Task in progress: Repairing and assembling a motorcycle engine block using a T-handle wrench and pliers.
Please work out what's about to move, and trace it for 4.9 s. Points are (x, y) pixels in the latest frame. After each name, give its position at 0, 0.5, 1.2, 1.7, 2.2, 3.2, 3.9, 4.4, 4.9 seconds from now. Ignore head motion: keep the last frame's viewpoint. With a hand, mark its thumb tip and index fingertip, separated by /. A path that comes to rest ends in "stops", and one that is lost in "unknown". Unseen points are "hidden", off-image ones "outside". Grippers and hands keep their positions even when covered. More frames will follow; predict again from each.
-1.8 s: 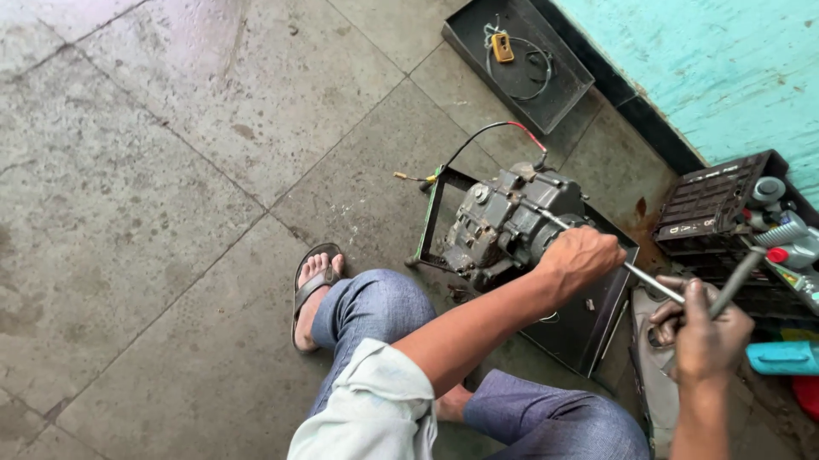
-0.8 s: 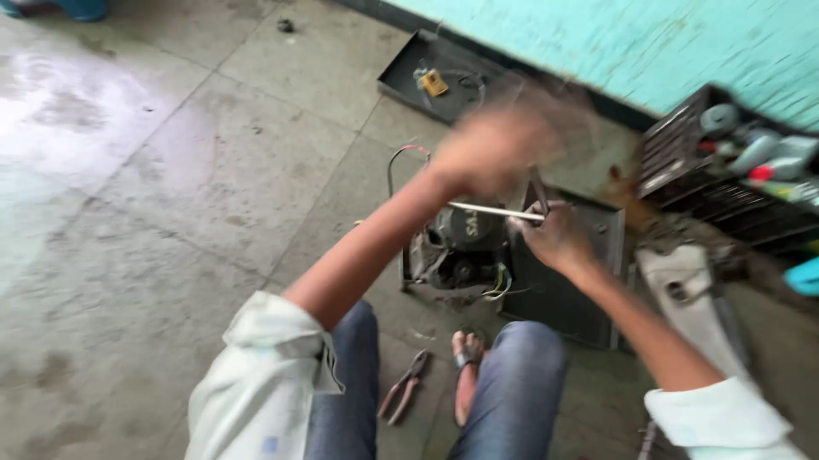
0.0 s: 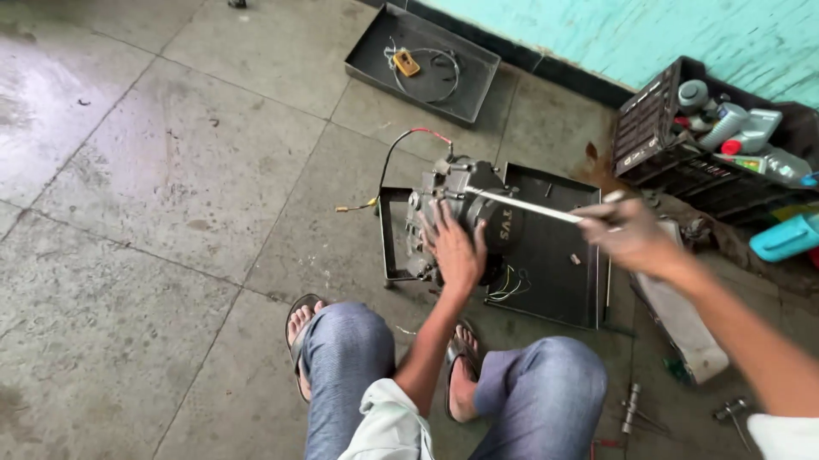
steel T-handle socket wrench: (550, 212) (545, 225) (549, 218) (553, 224) (554, 225) (577, 223) (565, 217) (558, 213) (575, 208)
left hand: (483, 221)/(440, 199) (498, 207)/(499, 213) (501, 207)/(505, 203) (502, 205)/(505, 199) (504, 204)/(502, 194) (503, 198)/(519, 200) (509, 199)/(526, 205) (501, 204)/(515, 213) (523, 201)/(534, 200)
right hand: (578, 230)/(567, 224) (572, 236)/(566, 223) (587, 225)/(576, 221) (584, 228)/(569, 229) (583, 241)/(572, 230) (629, 239)/(593, 212) (603, 217)/(574, 238) (613, 259)/(574, 230) (642, 179)/(650, 142)

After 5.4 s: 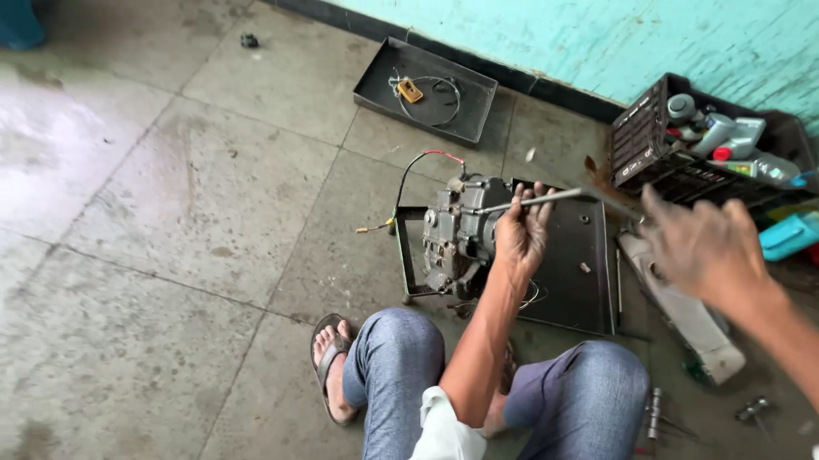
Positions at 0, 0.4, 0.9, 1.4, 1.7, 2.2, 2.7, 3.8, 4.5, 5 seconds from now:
steel T-handle socket wrench: (550, 197) (566, 219) (569, 225) (557, 223) (557, 220) (548, 214) (541, 206) (519, 216) (525, 216) (532, 214)
left hand: (515, 196)/(523, 187) (522, 201)/(537, 193) (532, 205)/(543, 208) (528, 205)/(538, 199) (530, 205)/(542, 200) (530, 202)/(536, 198) (519, 199)/(530, 208) (531, 228)/(537, 211) (535, 226)/(545, 190) (545, 219)/(556, 181)
right hand: (634, 247)/(631, 219) (601, 263)/(576, 256) (610, 254)/(575, 241) (619, 270)/(599, 255) (607, 262)/(581, 248) (620, 274)/(608, 249) (571, 219)/(569, 183) (574, 208)/(573, 207) (596, 202)/(615, 170) (644, 202)/(619, 194)

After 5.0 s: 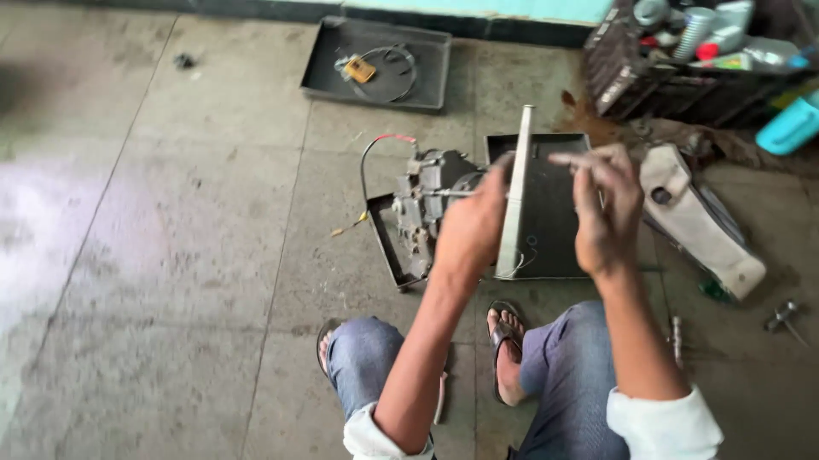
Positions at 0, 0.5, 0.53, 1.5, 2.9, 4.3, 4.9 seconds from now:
steel T-handle socket wrench: (486, 194) (511, 197) (515, 201) (384, 201) (368, 197) (370, 191) (378, 180)
left hand: (501, 197)/(504, 152) (511, 196)/(507, 170) (514, 197)/(510, 180) (375, 175)/(392, 164) (352, 158)/(355, 156) (374, 167)/(366, 144) (377, 158)/(366, 140)
right hand: (589, 166)/(566, 157) (566, 201)/(583, 214) (571, 189)/(585, 206) (446, 193)/(448, 187) (428, 189)/(421, 179) (438, 184)/(430, 180) (438, 179)/(428, 176)

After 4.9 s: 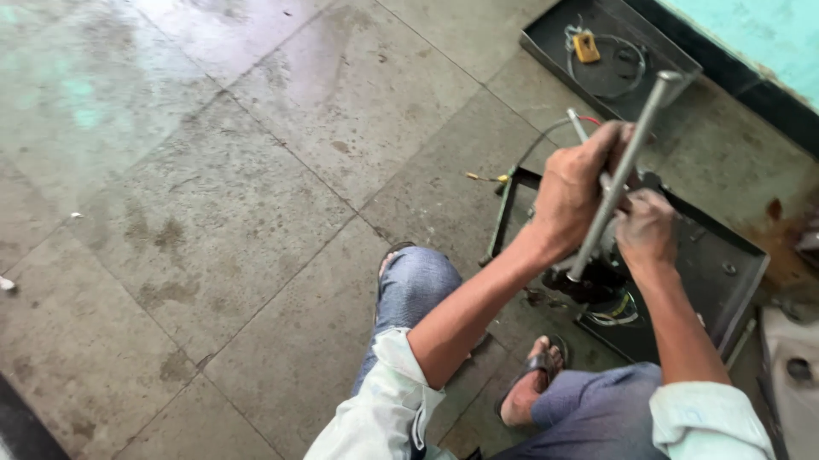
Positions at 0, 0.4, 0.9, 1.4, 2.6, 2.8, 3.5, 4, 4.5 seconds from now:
steel T-handle socket wrench: (608, 176) (593, 177) (605, 176) (614, 176) (558, 185) (570, 190) (670, 261) (759, 314) (794, 300)
long engine cover bolt: hidden hidden hidden hidden (716, 378) (803, 364) hidden hidden hidden
left hand: (627, 156)/(634, 132) (618, 151)/(628, 133) (624, 158)/(617, 120) (627, 163)/(622, 115) (596, 149)/(610, 155) (607, 164)/(617, 168) (686, 293)/(703, 277) (744, 347)/(783, 327) (754, 299)/(786, 274)
right hand: (623, 209)/(615, 200) (614, 212)/(622, 201) (603, 192)/(618, 175) (598, 203)/(620, 182) (735, 377)/(739, 373) (791, 359)/(804, 358) (738, 312)/(710, 305) (803, 366)/outside outside

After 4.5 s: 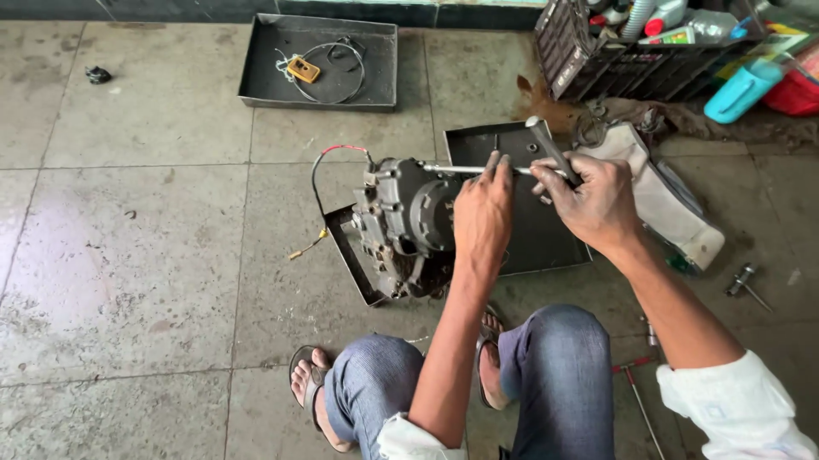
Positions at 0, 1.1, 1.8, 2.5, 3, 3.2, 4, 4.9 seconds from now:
steel T-handle socket wrench: (514, 170) (510, 166) (498, 152) (505, 152) (518, 145) (489, 149) (498, 127) (499, 141)
left hand: (501, 185)/(501, 155) (504, 180)/(502, 152) (490, 188)/(485, 134) (489, 187)/(491, 139) (533, 128)/(542, 91) (526, 120)/(515, 100) (491, 117)/(465, 125) (518, 178)/(509, 157)
right hand: (540, 168)/(541, 165) (534, 161)/(534, 161) (513, 139)/(519, 157) (521, 156)/(512, 154) (500, 155)/(520, 159) (492, 155)/(519, 148) (505, 119)/(498, 117) (548, 139)/(514, 141)

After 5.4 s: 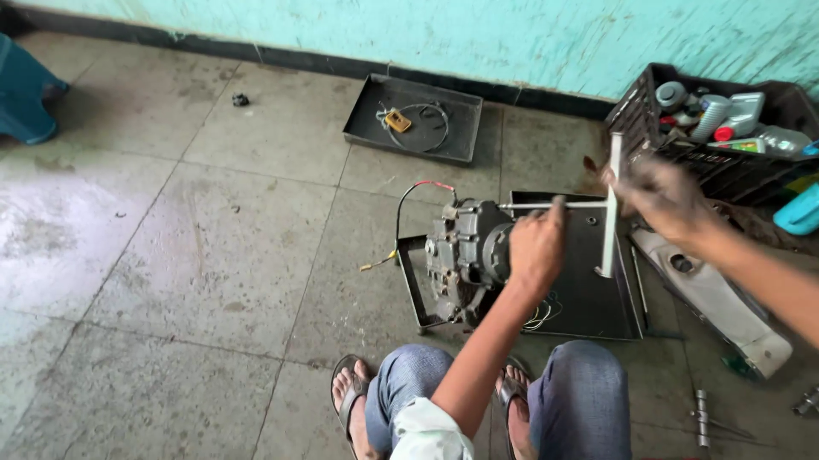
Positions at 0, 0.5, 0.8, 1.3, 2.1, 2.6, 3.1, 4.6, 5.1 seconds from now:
steel T-handle socket wrench: (576, 204) (582, 218) (562, 206) (563, 204) (577, 212) (559, 208) (576, 208) (628, 188) (612, 177)
left hand: (557, 220)/(556, 199) (563, 234)/(565, 205) (563, 221)/(559, 204) (565, 219)/(560, 199) (576, 220)/(573, 197) (579, 221)/(568, 193) (591, 232)/(583, 193) (686, 222)/(684, 193) (670, 218)/(668, 183)
right hand: (611, 201)/(602, 165) (608, 181)/(613, 164) (634, 246)/(658, 240) (661, 228)/(655, 200) (635, 263)/(619, 255) (645, 265)/(635, 249) (670, 213)/(649, 191) unknown

